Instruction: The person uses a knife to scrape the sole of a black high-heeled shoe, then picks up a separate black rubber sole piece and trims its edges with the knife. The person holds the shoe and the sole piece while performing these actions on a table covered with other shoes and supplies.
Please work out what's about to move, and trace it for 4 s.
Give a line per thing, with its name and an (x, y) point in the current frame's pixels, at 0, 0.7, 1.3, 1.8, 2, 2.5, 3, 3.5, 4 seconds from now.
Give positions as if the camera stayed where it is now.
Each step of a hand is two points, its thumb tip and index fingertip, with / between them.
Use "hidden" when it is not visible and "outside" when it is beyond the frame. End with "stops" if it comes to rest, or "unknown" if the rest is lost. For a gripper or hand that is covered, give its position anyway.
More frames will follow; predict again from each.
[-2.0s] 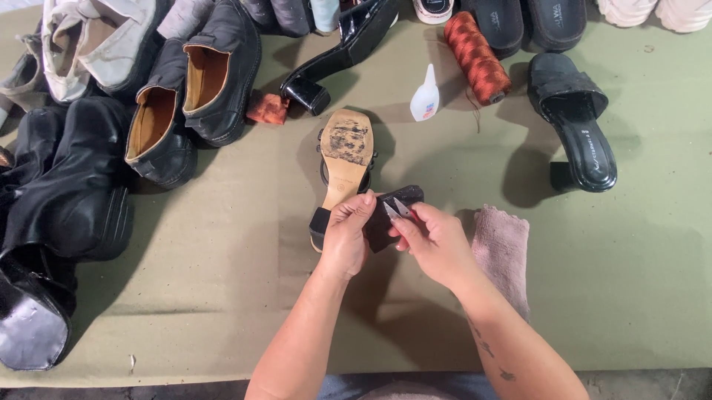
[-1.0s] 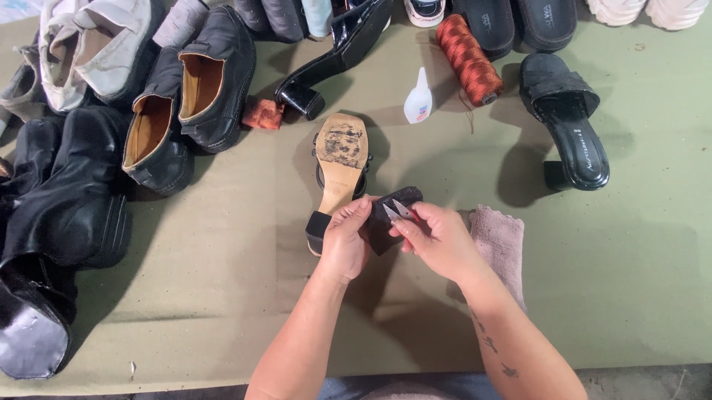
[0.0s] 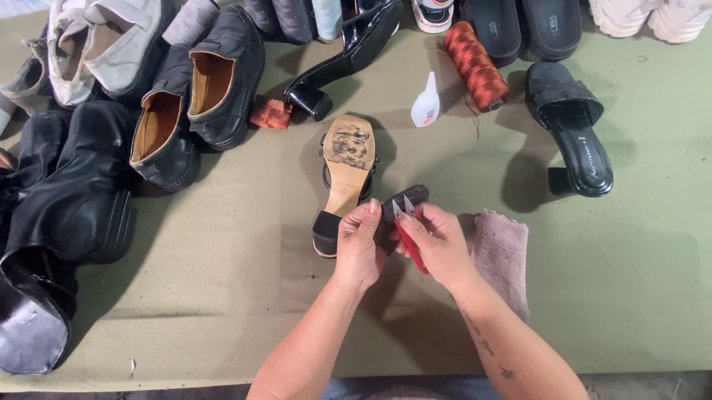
left hand: (380, 200)/(394, 216) (385, 200)/(398, 200) (381, 200)/(393, 208) (387, 201)/(397, 210) (384, 199)/(393, 209) (379, 203)/(391, 218) (373, 198)/(387, 201) (385, 205)/(397, 198) (390, 206)/(401, 200)
right hand: (399, 216)/(401, 232) (400, 217)/(403, 230) (399, 214)/(400, 226) (408, 207)/(406, 221) (399, 215)/(401, 226) (400, 206)/(399, 218) (396, 214)/(398, 227) (398, 213)/(396, 224) (415, 199)/(411, 214)

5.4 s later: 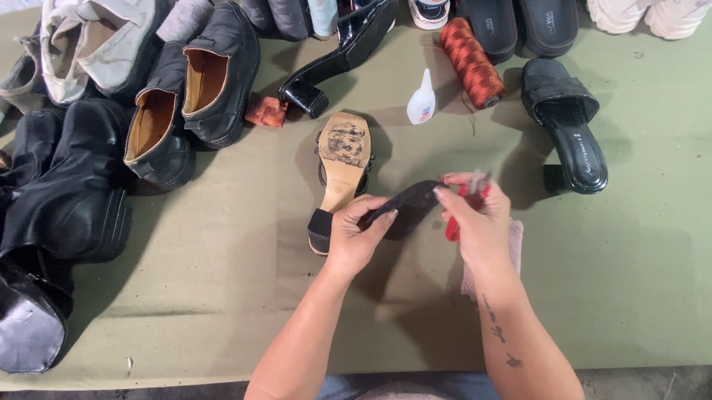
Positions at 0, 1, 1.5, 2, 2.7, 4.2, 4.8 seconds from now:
black rubber sole piece: (406, 207) (404, 188) (405, 194) (403, 193) (408, 193) (410, 186) (401, 182)
red-handled thread snips: (467, 202) (409, 218) (409, 223) (409, 222) (413, 219) (409, 221) (403, 218)
left hand: (396, 212)/(394, 201) (366, 196)/(377, 206) (375, 196)/(389, 204) (375, 201)/(389, 210) (375, 201)/(391, 209) (374, 203)/(392, 208) (368, 197)/(385, 202)
right hand: (437, 191)/(450, 185) (397, 217)/(401, 221) (398, 220)/(406, 231) (399, 214)/(401, 229) (398, 214)/(403, 229) (397, 215)/(402, 234) (394, 207)/(402, 229)

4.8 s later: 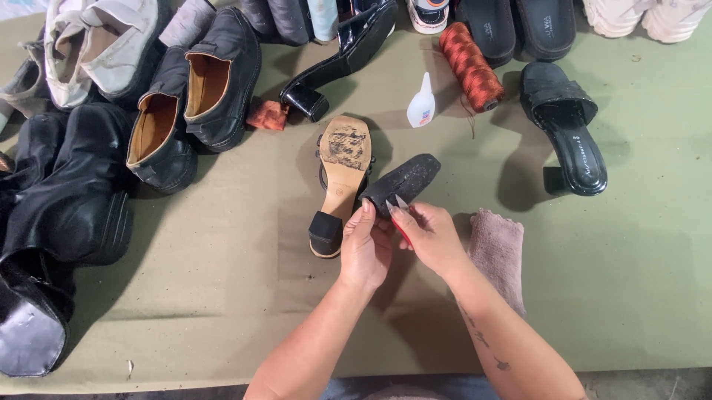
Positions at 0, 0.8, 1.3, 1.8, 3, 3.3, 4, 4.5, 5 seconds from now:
black rubber sole piece: (400, 184) (403, 188) (395, 187) (396, 192) (394, 192) (395, 190) (394, 190) (394, 208) (402, 199)
red-handled thread snips: (403, 220) (403, 219) (392, 219) (395, 234) (391, 221) (392, 218) (399, 228) (445, 208) (452, 207)
left hand: (368, 199)/(384, 204) (368, 205)/(384, 205) (364, 197)/(377, 205) (363, 199)/(373, 208) (356, 198)/(373, 202) (356, 197)/(374, 200) (354, 196)/(373, 200) (351, 193)/(373, 192) (355, 194)/(381, 197)
right hand: (393, 209)/(401, 232) (390, 216)/(401, 235) (383, 213)/(384, 231) (381, 216)/(382, 234) (378, 219)/(388, 239) (378, 217)/(388, 237) (386, 208)/(387, 222) (414, 200)/(423, 191) (422, 190)/(432, 189)

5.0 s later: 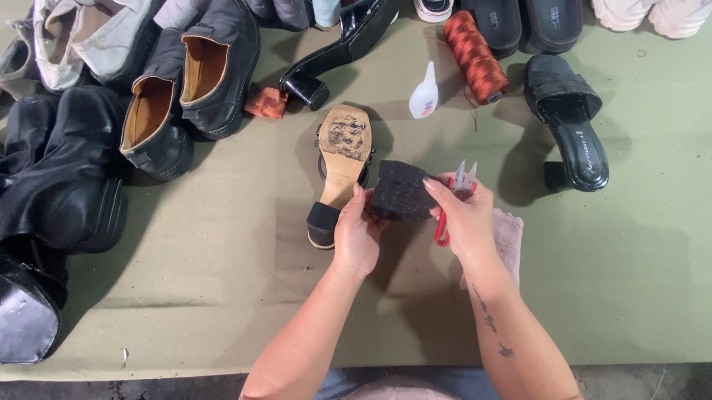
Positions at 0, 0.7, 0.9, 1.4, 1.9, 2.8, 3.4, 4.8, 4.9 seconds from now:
black rubber sole piece: (403, 191) (398, 197) (389, 190) (391, 189) (399, 194) (384, 207) (391, 210) (382, 211) (381, 210)
red-handled thread snips: (454, 200) (461, 200) (435, 216) (420, 206) (429, 206) (418, 218) (428, 218) (419, 230) (422, 228)
left hand: (355, 186)/(382, 189) (369, 187)/(387, 187) (366, 187)/(379, 181) (376, 194)/(386, 197) (389, 201)/(397, 207) (381, 198)/(377, 206) (404, 215)/(405, 214) (388, 209)/(389, 218) (389, 207)/(391, 214)
right hand: (424, 182)/(434, 181) (426, 184)/(442, 177) (401, 203)/(419, 188) (387, 212)/(405, 180) (394, 212)/(405, 185) (386, 228)/(397, 205) (408, 222)/(414, 224) (386, 226)/(397, 228) (386, 223)/(397, 221)

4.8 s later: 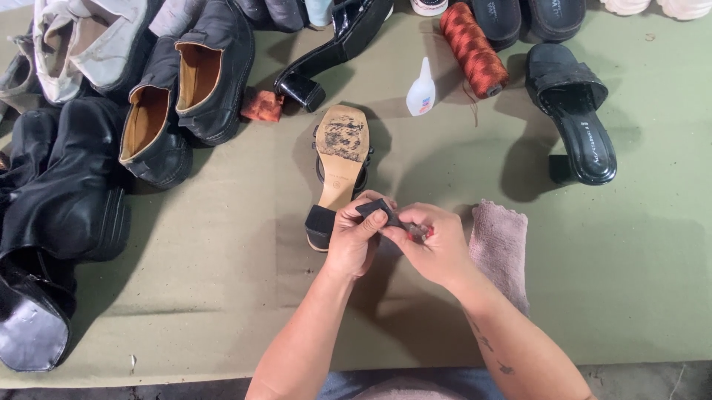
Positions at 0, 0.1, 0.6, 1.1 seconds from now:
black rubber sole piece: (379, 212) (378, 212) (371, 225) (369, 227)
red-handled thread snips: (418, 231) (421, 228) (410, 239) (409, 243)
left hand: (385, 210)/(386, 219) (386, 208)/(389, 215) (371, 198)/(378, 203) (372, 204)/(382, 208)
right hand: (384, 227)/(396, 229) (383, 225)/(395, 222) (395, 225)/(399, 239) (394, 237)/(392, 246)

